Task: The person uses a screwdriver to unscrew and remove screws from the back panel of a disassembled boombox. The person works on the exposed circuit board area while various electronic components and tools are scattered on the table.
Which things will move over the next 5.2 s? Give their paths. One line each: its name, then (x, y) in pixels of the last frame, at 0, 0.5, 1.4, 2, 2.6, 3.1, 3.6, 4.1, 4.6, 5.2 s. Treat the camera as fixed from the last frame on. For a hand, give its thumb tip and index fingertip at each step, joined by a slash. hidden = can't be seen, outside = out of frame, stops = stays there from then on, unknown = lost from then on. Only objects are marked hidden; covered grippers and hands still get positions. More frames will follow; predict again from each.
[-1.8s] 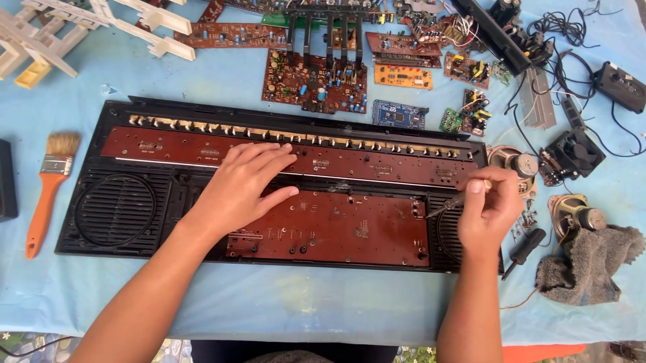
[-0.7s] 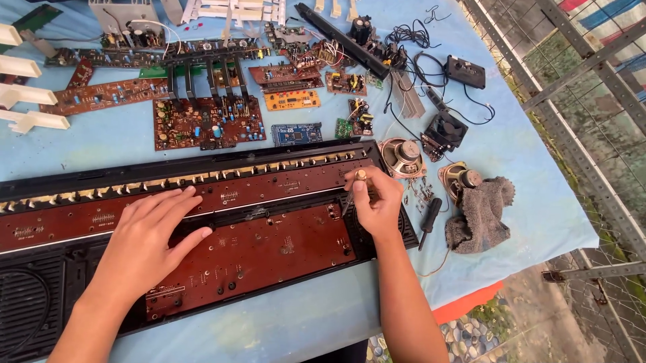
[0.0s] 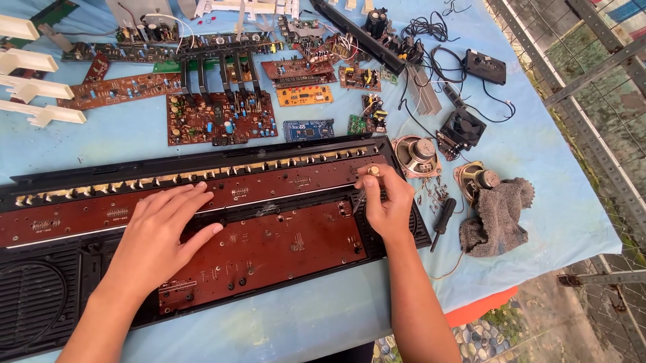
clear-handled tester screwdriver with gold cap: (365, 189) (376, 190) (304, 207) (302, 210) (308, 211) (270, 201) (243, 195) (258, 193) (248, 199) (248, 205)
right hand: (369, 176)/(360, 175) (394, 172)/(377, 168) (316, 201)/(313, 195) (307, 207)/(310, 199) (303, 209)/(317, 201) (260, 206)/(259, 190) (243, 203)/(244, 200) (249, 201)/(257, 204) (245, 205)/(246, 208) (243, 212)/(259, 218)

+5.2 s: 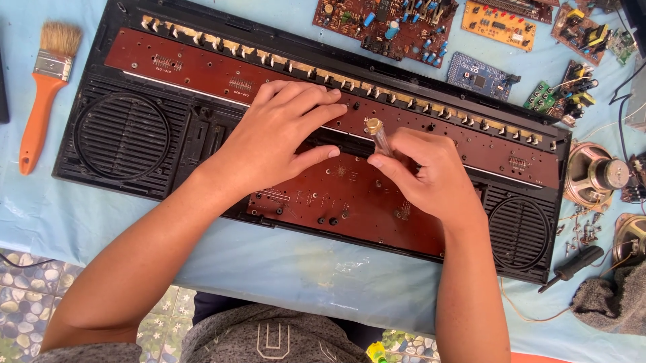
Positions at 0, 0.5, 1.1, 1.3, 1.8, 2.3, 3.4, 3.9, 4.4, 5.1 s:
clear-handled tester screwdriver with gold cap: (384, 146) (425, 147) (424, 145) (422, 142) (421, 140) (420, 145) (427, 148) (421, 144) (413, 133) (417, 133)
right hand: (374, 152)/(388, 167) (402, 143)/(420, 147) (414, 134)/(416, 134) (409, 139)/(408, 144) (408, 135)/(409, 137) (407, 144)/(409, 155) (452, 120)/(465, 89) (444, 114)/(446, 89) (411, 110)/(426, 78) (415, 118)/(429, 87)

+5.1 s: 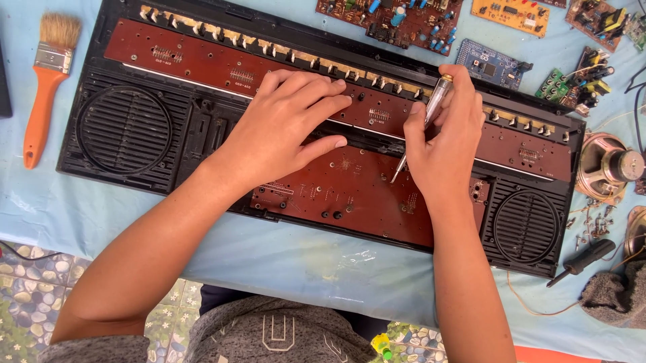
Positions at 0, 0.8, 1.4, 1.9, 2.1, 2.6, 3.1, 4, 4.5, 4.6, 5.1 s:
clear-handled tester screwdriver with gold cap: (424, 123) (430, 143) (424, 158) (327, 185) (334, 188) (380, 178) (414, 187) (421, 184) (415, 177) stops
left hand: (346, 139)/(348, 100) (343, 140)/(346, 101) (343, 127)/(345, 105) stops
right hand: (422, 107)/(437, 75) (434, 130)/(467, 95) (428, 148)/(476, 134) (337, 183)/(339, 177) (346, 180)/(346, 177) (394, 171)/(393, 171) (474, 165)/(436, 178) (472, 167)/(446, 175) (434, 160)/(453, 154) (434, 159)/(450, 150) (435, 165)/(432, 155)

